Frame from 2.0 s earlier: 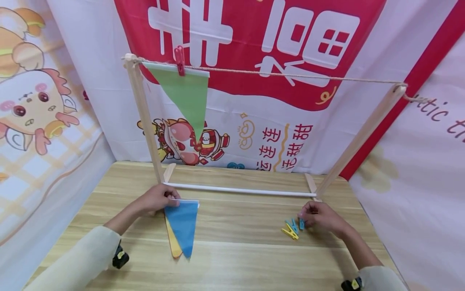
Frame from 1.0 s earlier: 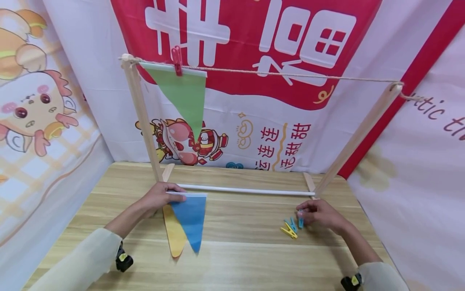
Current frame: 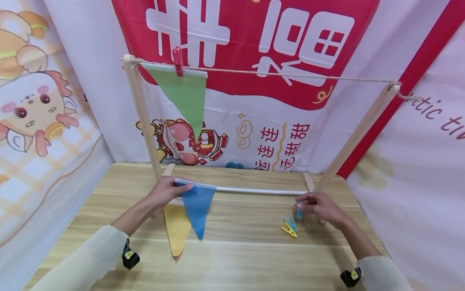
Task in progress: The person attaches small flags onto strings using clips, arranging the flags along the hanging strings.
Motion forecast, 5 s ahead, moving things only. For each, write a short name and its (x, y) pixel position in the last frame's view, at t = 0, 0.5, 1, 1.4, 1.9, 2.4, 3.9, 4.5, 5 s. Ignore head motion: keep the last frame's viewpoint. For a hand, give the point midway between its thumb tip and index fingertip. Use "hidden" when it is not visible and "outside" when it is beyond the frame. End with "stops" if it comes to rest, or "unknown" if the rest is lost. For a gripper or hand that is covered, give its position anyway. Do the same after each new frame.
blue triangular flag: (198, 205) (202, 190) (208, 180) (212, 173) (217, 169) (216, 158) (225, 134) (229, 127) (230, 122)
blue clothes clip: (299, 212) (295, 206) (290, 198) (288, 188) (285, 177) (283, 170) (277, 145) (275, 135) (274, 130)
left hand: (190, 183) (192, 174) (197, 163) (199, 155) (204, 152) (202, 140) (211, 113) (213, 104) (216, 97)
right hand: (292, 202) (287, 199) (283, 191) (282, 182) (279, 171) (277, 164) (269, 140) (268, 129) (267, 123)

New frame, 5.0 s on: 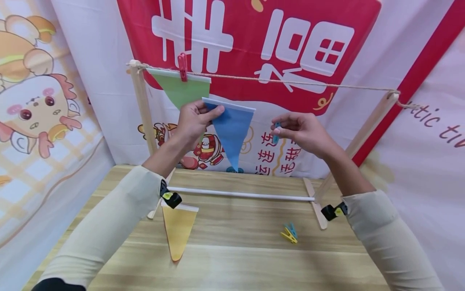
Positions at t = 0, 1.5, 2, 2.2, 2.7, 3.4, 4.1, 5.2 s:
blue triangular flag: (232, 126) (242, 114) (243, 109) (244, 108) stops
blue clothes clip: (275, 135) (275, 111) (273, 96) (271, 91) (267, 80) (256, 68) (244, 71) (240, 76)
left hand: (219, 102) (224, 88) (224, 84) stops
right hand: (268, 128) (267, 102) (267, 85) (267, 78) (262, 66) (253, 49) (237, 54) (234, 61)

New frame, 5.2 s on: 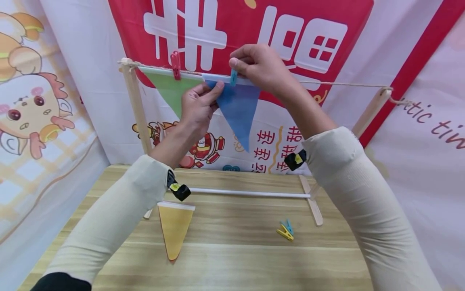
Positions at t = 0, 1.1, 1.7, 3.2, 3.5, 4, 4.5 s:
left hand: (218, 80) (212, 92) (215, 102) (210, 122) (209, 127) (208, 136) (203, 146)
right hand: (226, 59) (247, 53) (253, 68) (262, 115) (265, 123) (268, 135) (270, 148)

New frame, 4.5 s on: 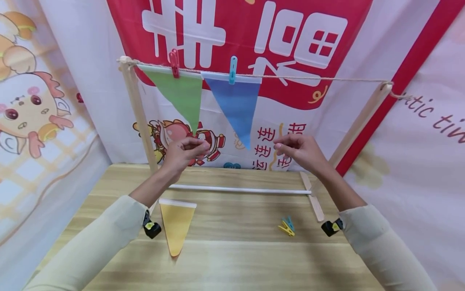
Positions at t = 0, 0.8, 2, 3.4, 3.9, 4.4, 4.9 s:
left hand: (203, 144) (199, 159) (193, 174) (182, 196) (181, 201) stops
right hand: (270, 145) (272, 163) (270, 193) (276, 221) (279, 222) (280, 227) (277, 229)

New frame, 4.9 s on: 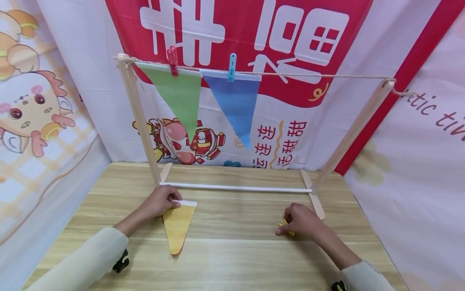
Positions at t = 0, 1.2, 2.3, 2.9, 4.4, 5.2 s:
yellow triangular flag: (177, 222) (181, 222) (192, 215) (203, 206) (217, 186) (223, 173)
yellow clothes clip: (288, 229) (286, 226) (285, 223) (286, 218) (284, 184) (288, 168)
left hand: (178, 202) (180, 201) (187, 195) (196, 186) (210, 168) (215, 154)
right hand: (278, 228) (274, 220) (274, 214) (275, 210) (274, 176) (278, 164)

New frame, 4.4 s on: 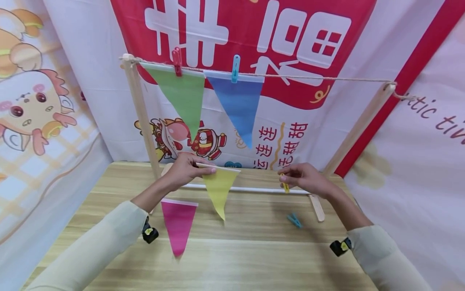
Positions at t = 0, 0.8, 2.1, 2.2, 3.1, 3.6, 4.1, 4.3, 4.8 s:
yellow triangular flag: (219, 186) (225, 173) (237, 152) (239, 151) (253, 139) (259, 134) (264, 126) (266, 124) (270, 118)
yellow clothes clip: (285, 185) (289, 169) (290, 151) (289, 150) (289, 138) (287, 134) (292, 126) (294, 125) (299, 119)
left hand: (212, 169) (217, 154) (226, 132) (227, 130) (239, 116) (245, 110) (248, 104) (250, 102) (252, 94)
right hand: (276, 177) (280, 165) (281, 144) (279, 143) (278, 130) (277, 124) (282, 116) (283, 114) (289, 107)

